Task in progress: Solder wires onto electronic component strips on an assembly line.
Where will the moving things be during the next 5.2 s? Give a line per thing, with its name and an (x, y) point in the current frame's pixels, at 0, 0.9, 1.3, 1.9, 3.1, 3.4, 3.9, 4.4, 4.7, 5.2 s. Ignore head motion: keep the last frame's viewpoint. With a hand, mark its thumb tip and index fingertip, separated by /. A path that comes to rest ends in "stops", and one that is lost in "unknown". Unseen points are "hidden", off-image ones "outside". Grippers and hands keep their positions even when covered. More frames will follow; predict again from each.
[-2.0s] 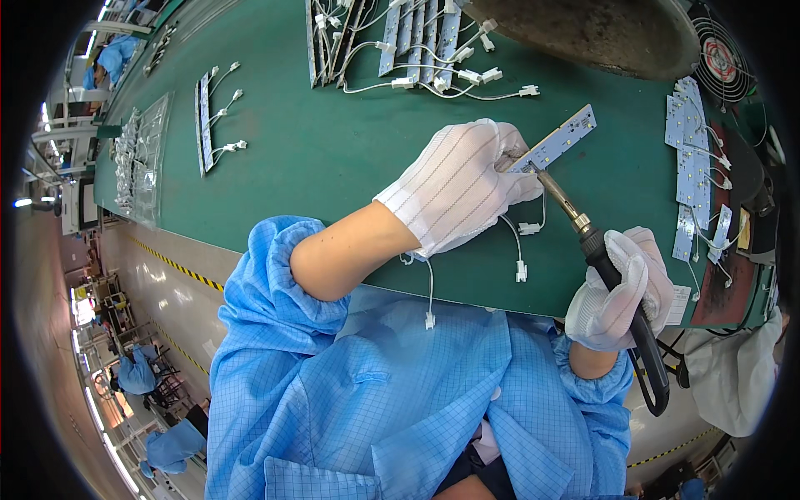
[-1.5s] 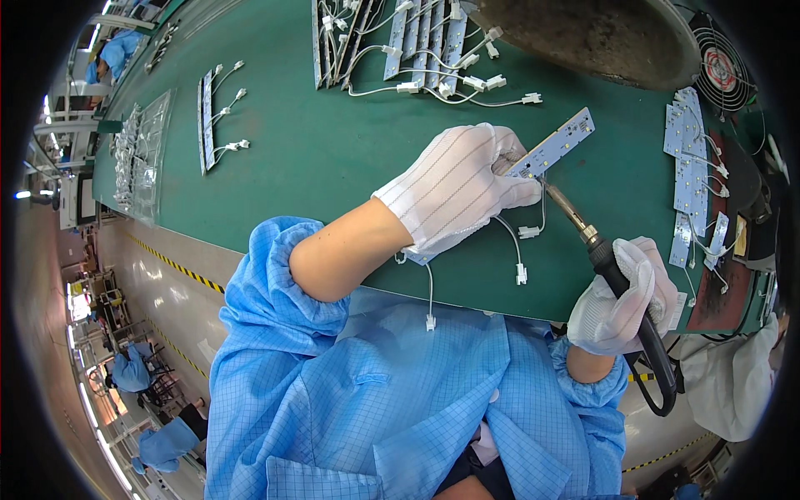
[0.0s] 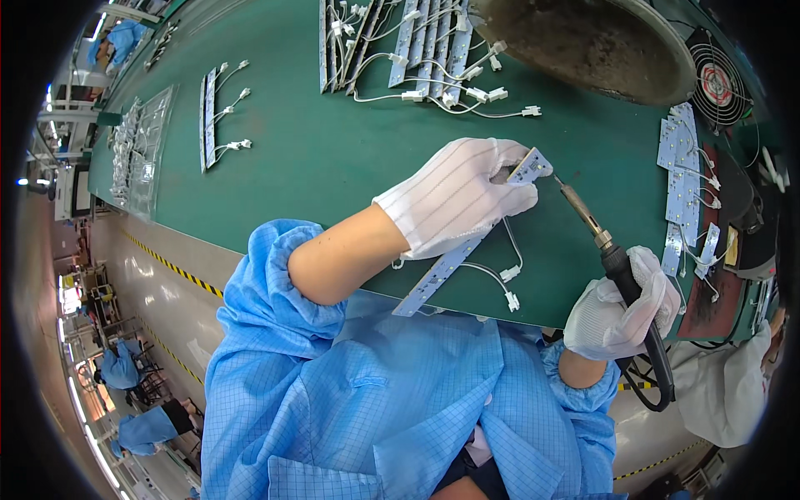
soldering iron: (620, 270) (612, 265) (616, 269) (614, 268) (627, 259) (625, 257) (618, 244) (632, 252) (642, 253) (606, 266)
LED strip with white wires: (472, 235) (475, 240) (476, 236) (475, 237) (184, 130) (188, 130) (198, 129) stops
LED strip with white wires: hidden hidden hidden hidden (329, 38) (329, 38) (316, 23) (369, 56) (309, 23) (515, 169)
left hand: (529, 202)/(527, 180) (533, 210)/(540, 177) (538, 214)/(549, 178) (537, 215)/(551, 178) (197, 126)/(191, 127) (214, 82)/(216, 89) (320, 12)/(333, 16) (356, 79)/(371, 65) (271, 112)/(323, 90) (513, 194)/(508, 165)
right hand: (629, 279)/(657, 267) (618, 276)/(645, 253) (624, 281)/(645, 258) (621, 275)/(645, 255) (634, 266)/(660, 238) (634, 258)/(661, 238) (615, 239)/(643, 220) (632, 239)/(666, 229) (637, 253)/(659, 233) (615, 265)/(633, 247)

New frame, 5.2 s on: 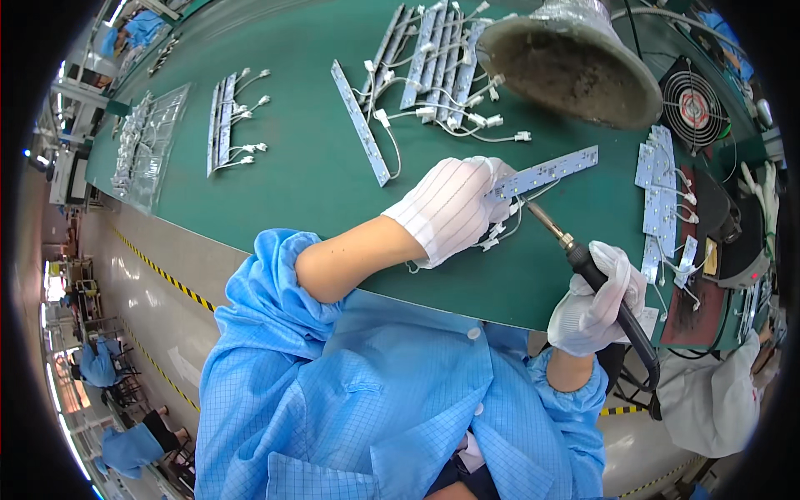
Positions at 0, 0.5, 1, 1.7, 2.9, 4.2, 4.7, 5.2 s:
soldering iron: (588, 269) (564, 263) (563, 262) (564, 267) (584, 270) (581, 269) (604, 268) (622, 266)
LED strip with white wires: (506, 189) (507, 195) (506, 195) (505, 194) (497, 210) (493, 207) (484, 215) (479, 229)
left hand: (504, 210)/(500, 185) (505, 212)/(503, 191) (505, 211)/(504, 189) (506, 213)/(504, 189) (517, 218)/(507, 202) (519, 215)/(511, 197) (509, 237)/(476, 190) (536, 195)/(518, 171)
right hand: (595, 267)/(611, 252) (571, 270)/(587, 247) (581, 278)/(584, 247) (576, 278)/(584, 251) (581, 269)/(611, 254) (597, 282)/(610, 260) (612, 280)/(634, 261) (632, 275)/(652, 258)

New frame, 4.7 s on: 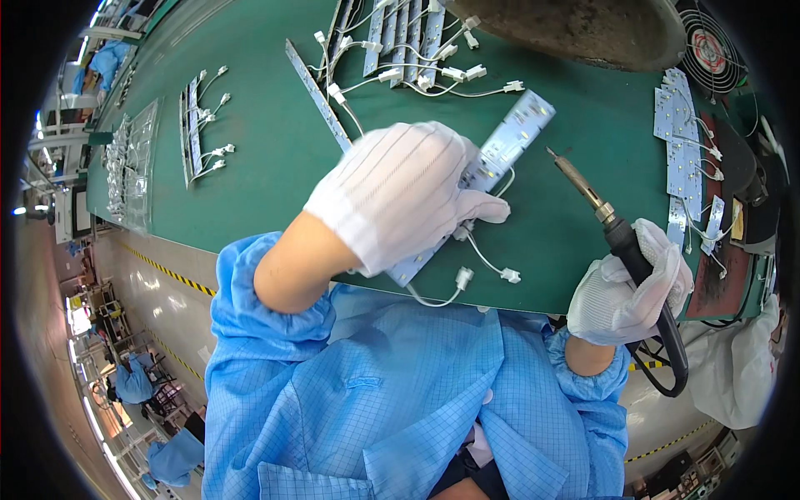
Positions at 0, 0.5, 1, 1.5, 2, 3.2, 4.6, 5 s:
soldering iron: (625, 244) (646, 246) (622, 241) (602, 248) (602, 247) (600, 247) (615, 230) (621, 234)
LED strip with white wires: (475, 185) (472, 200) (448, 226) (448, 226) (445, 227) (441, 225) (180, 146) (180, 146)
LED strip with white wires: (321, 104) (321, 104) (321, 104) (321, 104) (321, 104) (321, 104) (321, 104) (291, 91)
left hand: (505, 211)/(462, 156) (536, 154)/(510, 127) (528, 194)/(511, 164) (513, 190)/(521, 180) (512, 185)/(514, 171) (515, 189)/(500, 151) (231, 97)/(224, 114) (324, 103)/(291, 104)
right hand: (634, 259)/(660, 236) (659, 259)/(683, 236) (630, 252)/(659, 231) (602, 262)/(640, 232) (609, 258)/(637, 238) (620, 261)/(636, 232) (628, 231)/(654, 206) (629, 235)/(663, 206)

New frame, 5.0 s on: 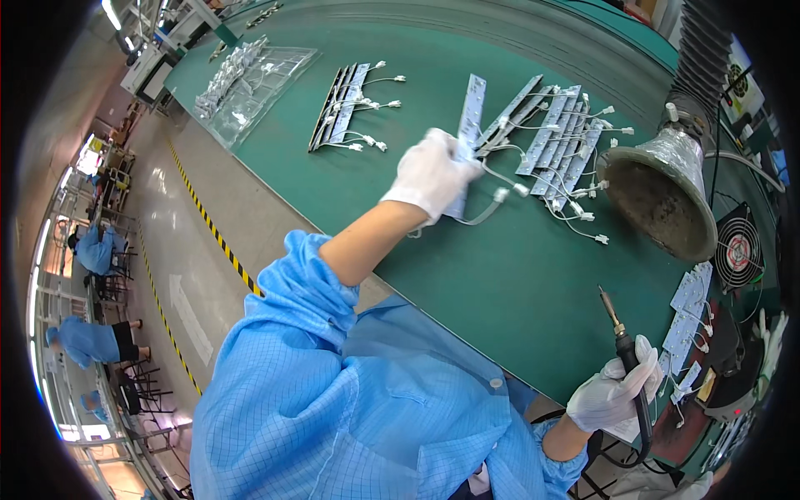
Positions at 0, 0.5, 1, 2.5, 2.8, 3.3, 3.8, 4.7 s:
soldering iron: (628, 354) (639, 358) (612, 359) (599, 358) (615, 363) (612, 362) stops
LED strip with white wires: (465, 146) (496, 132) (572, 283) (574, 286) (570, 290) (560, 292) stops
left hand: (476, 170)/(446, 151) (469, 166)/(481, 155) (560, 296)/(565, 283) (562, 297)/(562, 288) (552, 305)/(549, 283) (569, 305)/(560, 287) (565, 306)/(561, 288) (574, 301)/(561, 277)
right hand: (633, 355)/(659, 344) (647, 368)/(663, 352) (616, 364)/(620, 348) (611, 371)/(616, 351) (633, 378)/(640, 360) (623, 373)/(639, 358) (616, 368)/(624, 353) (623, 373)/(633, 350)

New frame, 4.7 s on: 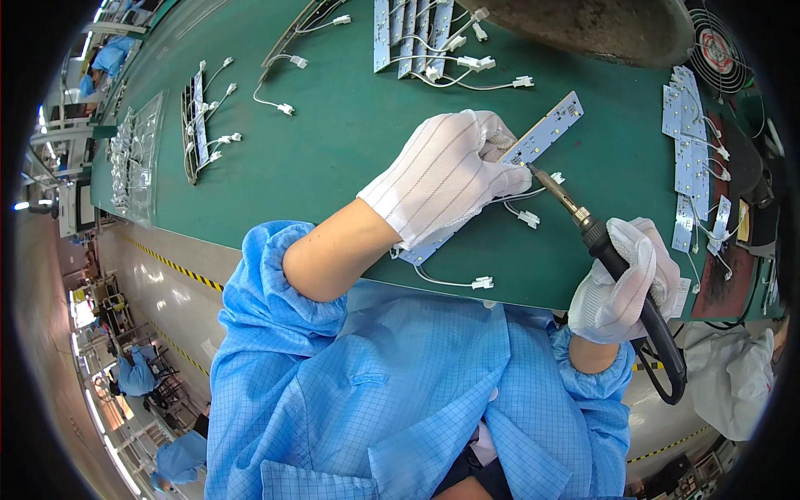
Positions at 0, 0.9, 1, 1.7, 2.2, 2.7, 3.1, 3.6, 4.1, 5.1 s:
soldering iron: (601, 247) (622, 241) (630, 241) (617, 245) (622, 247) (616, 246) (613, 242) (639, 241) (630, 227) (630, 219)
LED strip with white wires: (495, 177) (466, 218) (467, 221) (468, 229) (466, 226) (465, 225) (461, 225) (425, 224) (187, 142) hidden
bunch of wired LED strips: (195, 125) (195, 125) (195, 125) (195, 125) (195, 125) (195, 125) (195, 125) (195, 125) (204, 125) (198, 56)
left hand: (525, 181)/(496, 156) (511, 198)/(477, 126) (531, 186)/(502, 118) (528, 193)/(526, 179) (525, 194)/(519, 169) (534, 189)/(526, 167) (527, 189)/(513, 162) (417, 244)/(421, 176) (179, 134)/(179, 135) (200, 81)/(201, 79)
right hand: (632, 261)/(636, 223) (638, 254)/(655, 226) (645, 254)/(671, 236) (629, 263)/(656, 235) (629, 256)/(656, 231) (634, 258)/(648, 230) (628, 250)/(642, 230) (652, 244)/(653, 214) (640, 236)/(658, 204) (635, 223)/(648, 194)

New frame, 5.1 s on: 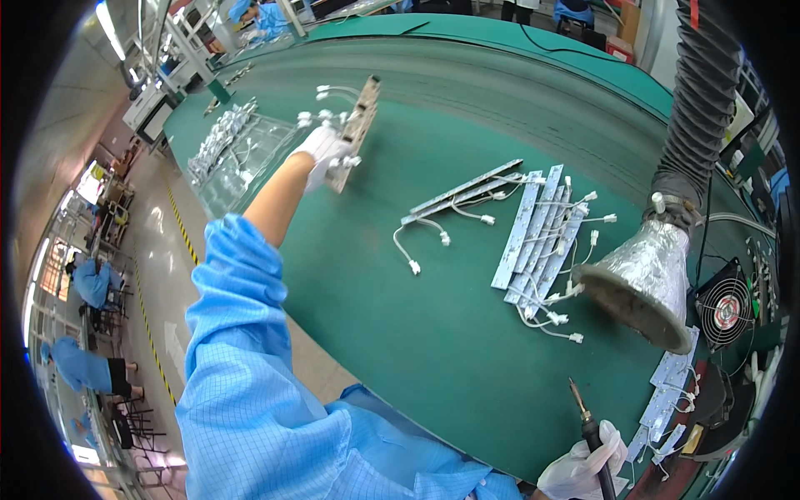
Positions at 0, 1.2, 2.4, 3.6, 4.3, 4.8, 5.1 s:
soldering iron: (594, 440) (587, 427) (590, 442) (557, 448) (554, 452) (560, 453) (583, 454)
bunch of wired LED strips: (354, 132) (469, 86) (469, 86) hidden hidden hidden hidden
LED strip with white wires: (465, 186) (458, 206) (534, 401) (537, 390) (539, 389) (539, 390) (523, 410)
left hand: (343, 157)/(342, 153) (448, 239)/(430, 229) (509, 395)/(508, 391) (527, 397)/(514, 387) (528, 398)/(520, 385) (527, 397)/(518, 387) (513, 417)/(514, 373)
right hand: (595, 443)/(613, 427) (588, 430)/(600, 416) (594, 445)/(604, 435) (565, 457)/(574, 450) (563, 460)/(572, 453) (569, 455)/(578, 451) (589, 454)/(608, 447)

